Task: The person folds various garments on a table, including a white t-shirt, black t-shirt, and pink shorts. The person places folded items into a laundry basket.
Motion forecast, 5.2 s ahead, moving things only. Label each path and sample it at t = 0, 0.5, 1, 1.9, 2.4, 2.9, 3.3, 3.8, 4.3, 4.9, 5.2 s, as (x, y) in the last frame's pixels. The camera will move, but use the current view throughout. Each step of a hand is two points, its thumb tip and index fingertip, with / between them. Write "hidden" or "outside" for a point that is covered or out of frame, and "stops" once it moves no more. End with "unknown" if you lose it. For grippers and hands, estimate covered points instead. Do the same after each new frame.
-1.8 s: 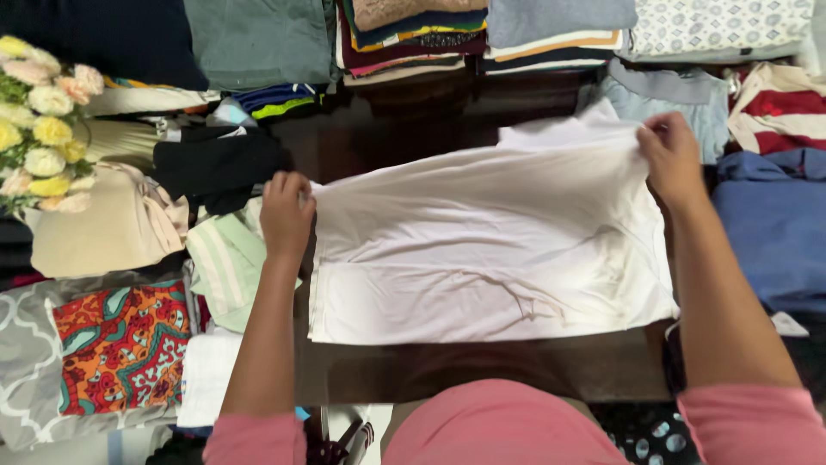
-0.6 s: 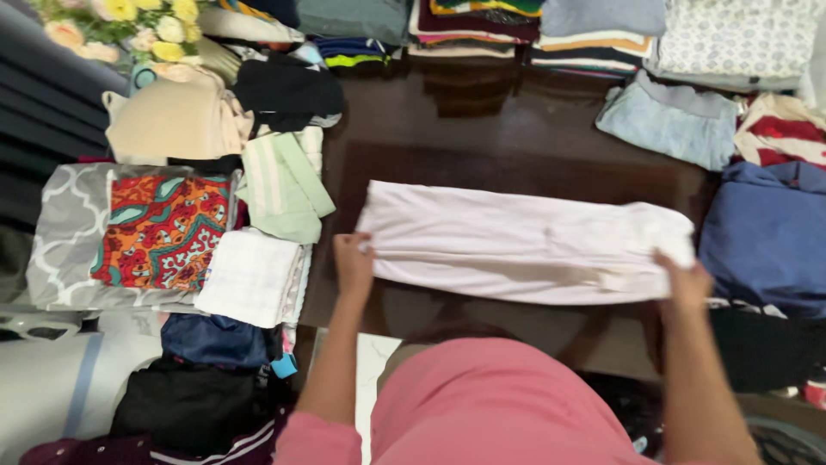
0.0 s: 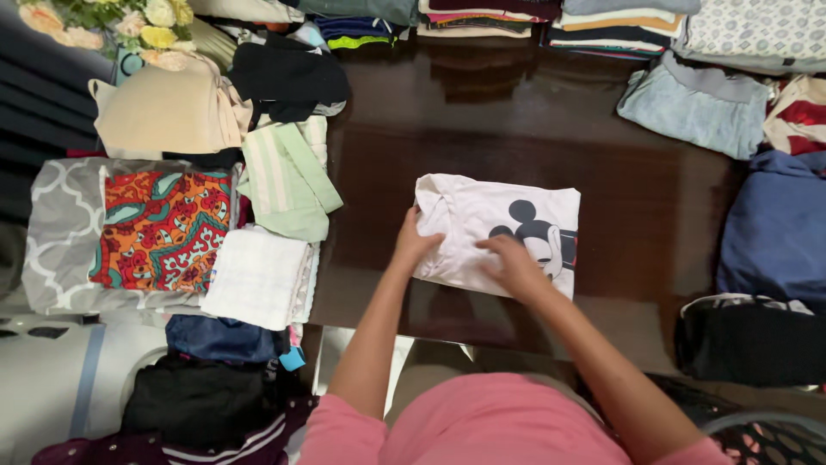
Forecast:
white Mickey Mouse t-shirt: (498, 235) (493, 225) (490, 210) outside outside outside stops
black t-shirt with sunglasses face print: hidden hidden hidden hidden hidden hidden hidden (694, 404) (636, 386) outside outside
left hand: (439, 221)/(422, 199) (434, 200)/(427, 171) (493, 253)/(477, 245) outside outside outside (697, 204)/(742, 167) (649, 433)/(661, 433) (658, 400)/(628, 387) outside outside
right hand: (479, 267)/(476, 244) (544, 237)/(558, 228) (520, 252)/(537, 234) outside outside outside (687, 208)/(748, 168) (648, 462)/(679, 458) (644, 420)/(656, 420) outside outside

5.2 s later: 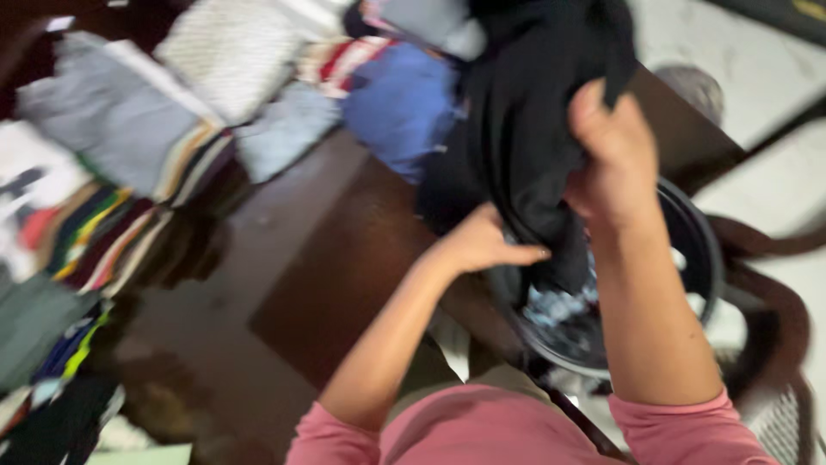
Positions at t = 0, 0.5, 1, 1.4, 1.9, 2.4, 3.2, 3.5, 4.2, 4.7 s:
black t-shirt with sunglasses face print: (536, 129) (319, 191) (300, 273) (294, 283) (244, 258) (226, 241) (297, 245) (294, 240) (307, 255) (314, 255)
left hand: (539, 260)/(544, 217) (241, 349)/(250, 353) (225, 416)/(195, 432) (247, 405)/(202, 393) (179, 383)/(187, 373) (181, 338)/(159, 313) (211, 277)/(213, 280) (266, 264)/(190, 279) (206, 281)/(225, 260) (252, 278)/(237, 258)
right hand: (594, 94)/(558, 59) outside (356, 215)/(342, 204) (332, 281)/(315, 274) (213, 234)/(214, 225) (189, 352)/(194, 328) (284, 231)/(286, 239) (268, 200)/(255, 207) (304, 244)/(295, 226) (268, 201)/(253, 179)

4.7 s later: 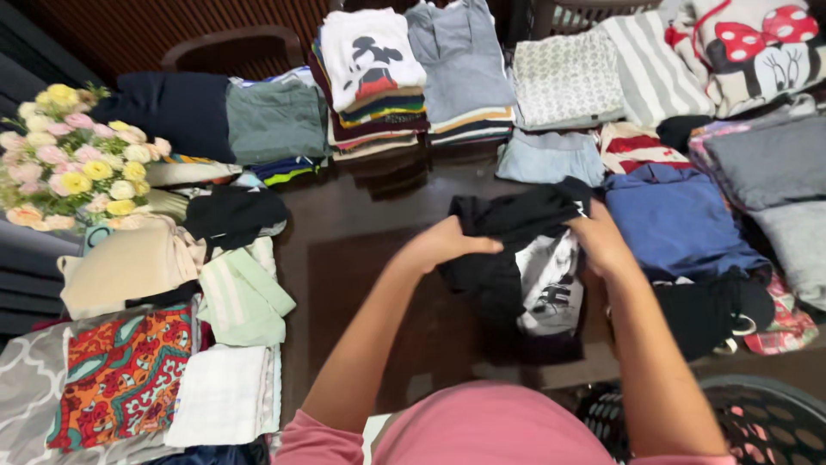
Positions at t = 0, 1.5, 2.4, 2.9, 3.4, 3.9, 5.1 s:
black t-shirt with sunglasses face print: (523, 265) (490, 270) (496, 257) (484, 277) (451, 253) (479, 249) (482, 283)
left hand: (495, 242)/(489, 219) (464, 235)/(464, 229) (471, 270)/(492, 240) (453, 238)/(479, 219) (407, 237)/(428, 219) (431, 207)/(454, 207) (435, 251)/(456, 253)
right hand: (556, 207)/(556, 184) (508, 258)/(512, 236) (518, 227)/(518, 200) (500, 220)/(499, 198) (616, 179)/(612, 197) (517, 221)/(526, 191) (544, 276)/(525, 274)

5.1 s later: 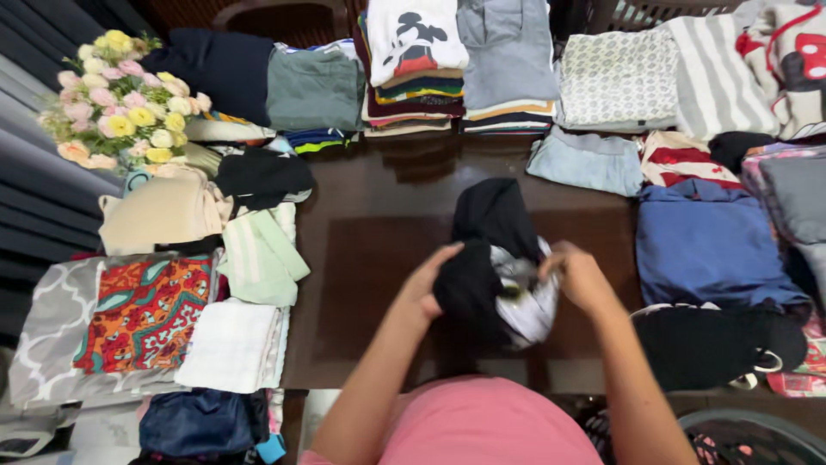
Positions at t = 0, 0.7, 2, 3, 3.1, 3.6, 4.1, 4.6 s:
black t-shirt with sunglasses face print: (497, 269) (459, 269) (464, 237) (476, 228) (481, 228) (489, 230) stops
left hand: (453, 230)/(474, 235) (426, 247)/(437, 248) (341, 245)/(337, 248) (344, 244)/(339, 246) (381, 253)/(376, 245) (425, 313)/(403, 262) (428, 312)/(406, 258) (418, 297)/(425, 285)
right hand: (561, 269)/(541, 264) (504, 248)/(504, 237) (564, 253)/(584, 248) (499, 281)/(490, 255) (502, 281)/(492, 254) (509, 287)/(515, 260) stops

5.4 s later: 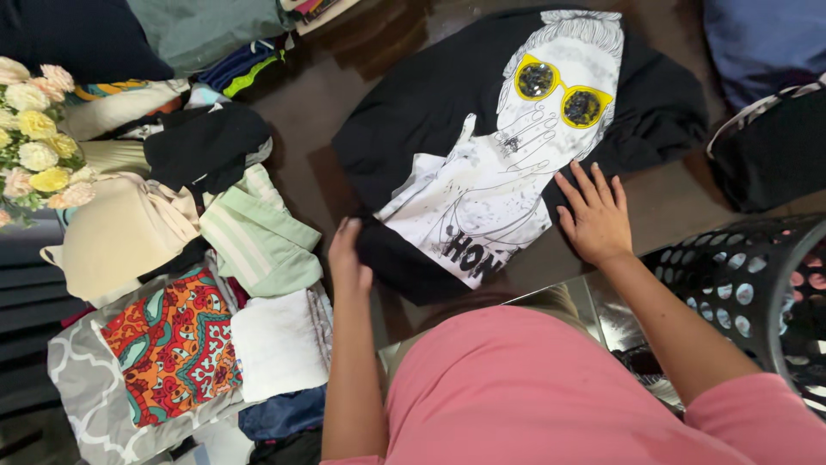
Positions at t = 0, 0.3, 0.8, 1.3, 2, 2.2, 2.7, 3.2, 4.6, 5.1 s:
black t-shirt with sunglasses face print: (506, 149) (509, 149) (511, 159) (509, 203) (473, 102) (480, 148) (476, 146) (462, 111) (394, 186) (450, 225)
left hand: (355, 224)/(354, 214) (380, 245)/(382, 238) (347, 262)/(349, 251) (376, 287)/(382, 295) (314, 266)/(317, 255) (338, 284)/(363, 269) (338, 259)/(346, 253) (274, 272)/(283, 252) (133, 340)/(98, 321) (219, 272)/(197, 269)
right hand: (561, 211)/(559, 174) (587, 198)/(594, 165) (760, 103)/(775, 81) (605, 89)/(608, 66) (688, 109)/(705, 83) (672, 105)/(665, 96) (640, 54)/(654, 39) (637, 153)/(614, 123) (553, 138)/(556, 137) (702, 31)/(707, 37)

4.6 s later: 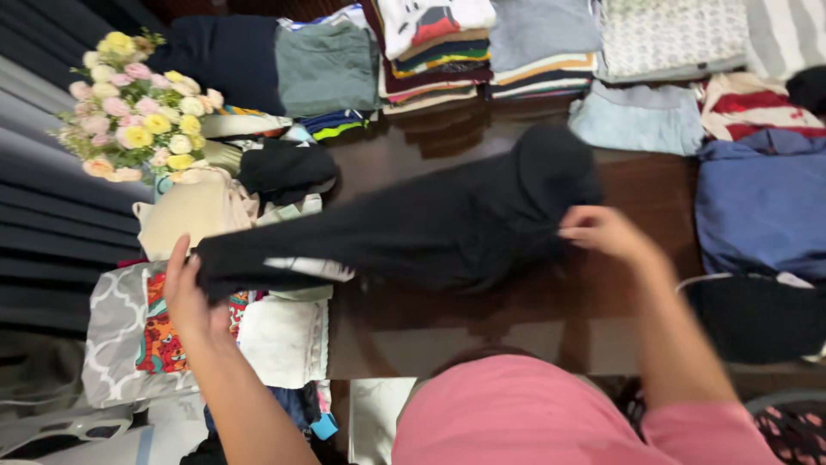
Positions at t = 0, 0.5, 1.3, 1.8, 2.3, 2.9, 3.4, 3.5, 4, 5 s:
black t-shirt with sunglasses face print: (432, 226) (464, 278) (487, 285) (451, 283) (448, 272) (447, 283) (448, 296) (449, 293) (478, 297) (476, 265)
left hand: (196, 258)/(179, 234) (266, 243)/(248, 235) (585, 282)/(575, 260) (555, 208)/(559, 207) (547, 230)/(548, 221) (531, 221)/(538, 220) (598, 282)/(585, 280) (601, 281)/(591, 275) (579, 240)/(580, 221) (347, 231)/(320, 217)
right hand: (566, 235)/(569, 235) (691, 195)/(694, 200) (719, 213)/(718, 216) (565, 257)/(565, 248) (534, 231)/(532, 227) (586, 256)/(595, 255) (654, 226)/(644, 229) (643, 229)/(641, 228) (583, 258)/(599, 219) (649, 227)/(694, 213)

